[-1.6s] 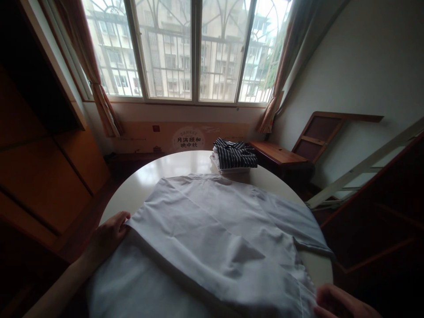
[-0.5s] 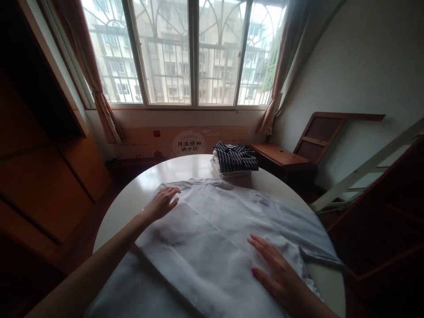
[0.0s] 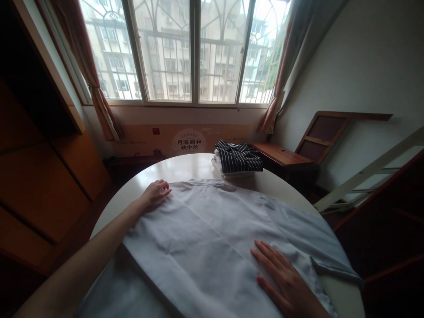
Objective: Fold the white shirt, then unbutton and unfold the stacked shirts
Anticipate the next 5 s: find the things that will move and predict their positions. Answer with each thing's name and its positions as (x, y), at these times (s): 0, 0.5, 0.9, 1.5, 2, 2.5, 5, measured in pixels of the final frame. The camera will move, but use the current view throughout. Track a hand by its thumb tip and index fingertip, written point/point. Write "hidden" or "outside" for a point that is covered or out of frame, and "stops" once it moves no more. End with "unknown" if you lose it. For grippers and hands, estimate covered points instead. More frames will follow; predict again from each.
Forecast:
white shirt: (211, 252) (210, 249) (204, 251) (208, 256) (204, 254) (194, 261) (194, 265)
left hand: (170, 190)/(168, 192) (170, 186)/(162, 193) (163, 182)/(161, 178) (157, 217)/(152, 205) (158, 216)/(153, 204) (151, 208)/(154, 200) unknown
right hand: (259, 277)/(249, 251) (261, 280)/(250, 253) (264, 271)/(257, 250) (331, 253)/(317, 244) (329, 243)/(325, 239) (258, 248)/(255, 254) (246, 271)/(235, 235)

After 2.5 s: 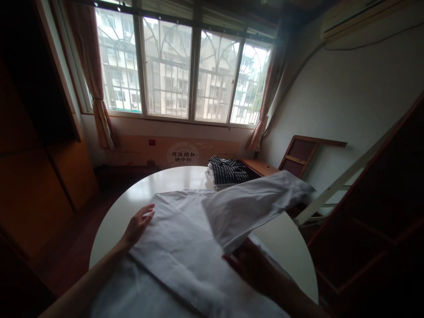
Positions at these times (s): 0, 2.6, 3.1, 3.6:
white shirt: (192, 253) (190, 261) (192, 262) (205, 267)
right hand: (241, 239)/(239, 246) (233, 264)/(225, 234) (266, 234)/(254, 226) (266, 239)/(253, 233)

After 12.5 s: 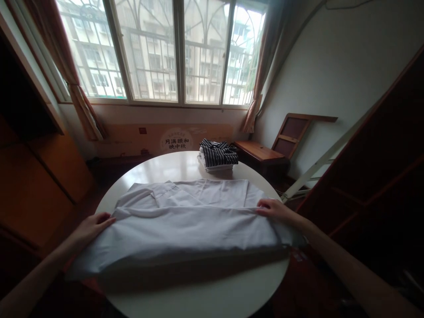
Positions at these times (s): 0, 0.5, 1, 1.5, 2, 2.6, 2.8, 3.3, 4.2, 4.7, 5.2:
white shirt: (191, 224) (189, 229) (189, 225) (191, 226) (191, 226) (191, 226) (192, 225) (195, 224) (191, 236) stops
right hand: (257, 209)/(260, 211) (275, 213)/(277, 215) (268, 205)/(270, 204) (199, 228)/(193, 216) (250, 209)/(247, 200) (240, 187)/(240, 182) (237, 185)/(239, 181) (240, 181)/(240, 180) (280, 237)/(271, 230) (269, 229)/(267, 227) (195, 223)/(191, 211)

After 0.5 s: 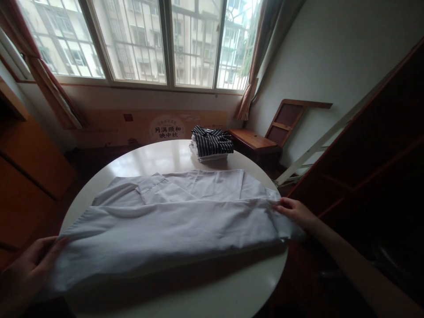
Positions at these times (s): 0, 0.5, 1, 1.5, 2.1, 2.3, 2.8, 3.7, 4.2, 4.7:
white shirt: (180, 224) (180, 222) (182, 222) (182, 222) (182, 222) (184, 220) (187, 219) (182, 234) stops
right hand: (273, 205)/(274, 207) (266, 198)/(267, 196) (190, 227)/(184, 213) (246, 201)/(242, 192) (234, 178)/(235, 173) (232, 176)/(233, 171) (235, 171)/(235, 170) (277, 231)/(268, 223) (267, 223)/(265, 221) (186, 221)/(181, 207)

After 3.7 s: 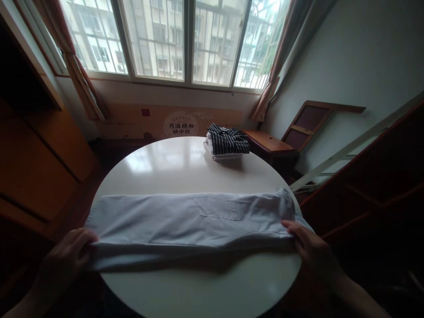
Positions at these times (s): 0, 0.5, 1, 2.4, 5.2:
white shirt: (195, 226) (191, 227) (193, 227) (193, 227) (216, 209)
left hand: (91, 245)/(94, 245) (107, 223)/(103, 235) (184, 204)/(184, 193) (118, 204)/(117, 194) (159, 220)/(170, 199)
right hand: (293, 236)/(284, 227) (283, 227)/(280, 224) (201, 214)/(196, 200) (277, 200)/(278, 194) (186, 182)/(177, 190)

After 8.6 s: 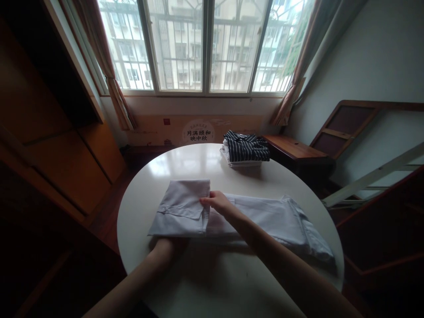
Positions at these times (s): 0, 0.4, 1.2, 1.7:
white shirt: (229, 219) (233, 221) (241, 222) (241, 221)
right hand: (201, 201)/(202, 202) (217, 207)/(220, 212) (219, 205)/(223, 210) (202, 234)/(202, 222)

